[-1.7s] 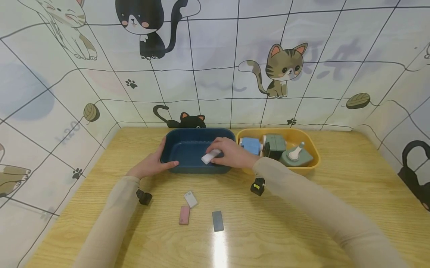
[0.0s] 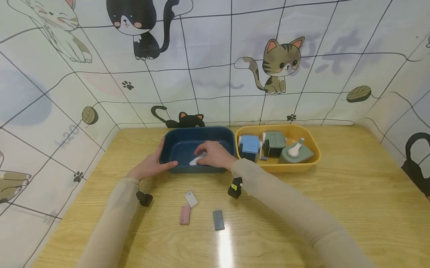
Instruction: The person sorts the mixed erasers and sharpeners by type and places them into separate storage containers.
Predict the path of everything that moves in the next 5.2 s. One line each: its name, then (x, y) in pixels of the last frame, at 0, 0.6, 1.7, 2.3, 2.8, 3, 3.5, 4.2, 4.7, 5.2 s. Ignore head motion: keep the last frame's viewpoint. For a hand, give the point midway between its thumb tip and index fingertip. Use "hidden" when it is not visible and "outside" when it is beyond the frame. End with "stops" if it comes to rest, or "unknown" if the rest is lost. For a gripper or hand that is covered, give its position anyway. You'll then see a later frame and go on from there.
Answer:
gray eraser: (218, 220) (218, 220) (218, 220) (218, 220) (218, 220) (218, 220) (218, 220) (218, 218) (217, 215) (215, 207)
right hand: (198, 158) (199, 159) (203, 183) (212, 204) (217, 218) (218, 224) (216, 228) (215, 223) (214, 219) (214, 209)

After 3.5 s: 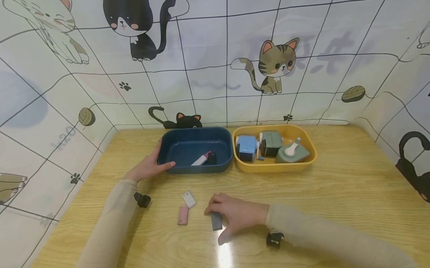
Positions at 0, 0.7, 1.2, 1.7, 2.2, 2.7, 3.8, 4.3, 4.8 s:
gray eraser: (216, 220) (215, 218) (214, 215) (213, 206) (210, 191) (205, 183) (199, 167) (199, 161) (200, 153)
right hand: (213, 228) (213, 223) (212, 219) (211, 209) (208, 193) (202, 185) (197, 171) (198, 164) (200, 155)

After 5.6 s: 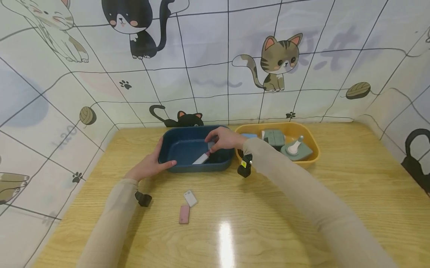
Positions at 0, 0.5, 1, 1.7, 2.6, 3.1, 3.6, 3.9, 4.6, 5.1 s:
gray eraser: (211, 145) hidden hidden hidden (225, 147) stops
right hand: (210, 147) (215, 144) (213, 147) (204, 157) (199, 169) (197, 177) (196, 187) (196, 189) (196, 196) (193, 197)

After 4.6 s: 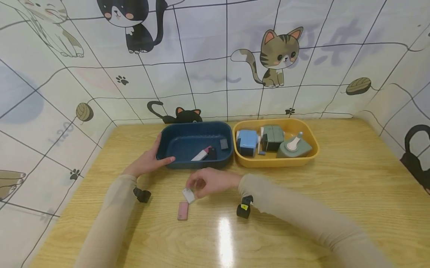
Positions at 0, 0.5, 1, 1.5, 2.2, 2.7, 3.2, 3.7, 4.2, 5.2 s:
small white eraser: (189, 195) (189, 195) (189, 195) (189, 195) (190, 187) (189, 183) (187, 178) (185, 171) (187, 166) (191, 149)
right hand: (194, 193) (192, 195) (192, 196) (192, 196) (192, 189) (191, 184) (190, 179) (188, 172) (190, 168) (194, 150)

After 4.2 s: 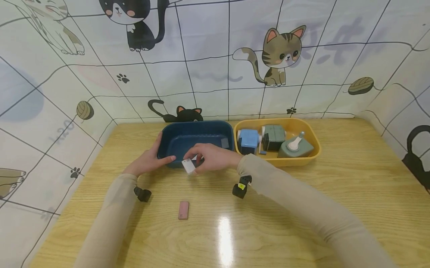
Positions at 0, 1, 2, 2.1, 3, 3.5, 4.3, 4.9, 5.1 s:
small white eraser: (188, 165) (192, 148) stops
right hand: (191, 167) (195, 150) (192, 145) (193, 145) (191, 150) (191, 153) (191, 164) (192, 173) (192, 175)

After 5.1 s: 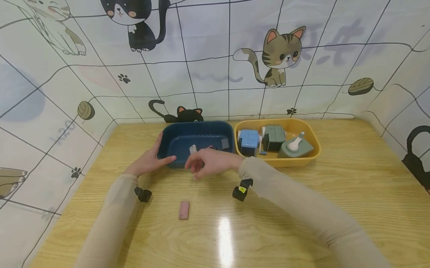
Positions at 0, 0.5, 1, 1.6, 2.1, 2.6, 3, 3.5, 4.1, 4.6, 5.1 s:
pink eraser: (183, 210) (183, 210) (183, 210) (183, 210) (183, 210) (183, 210) (185, 211) (185, 211) (184, 210) (185, 205) (185, 200)
right hand: (193, 175) (193, 182) (192, 189) (193, 196) (192, 202) (187, 210) (187, 212) (187, 214) (186, 212) (187, 206) (186, 202)

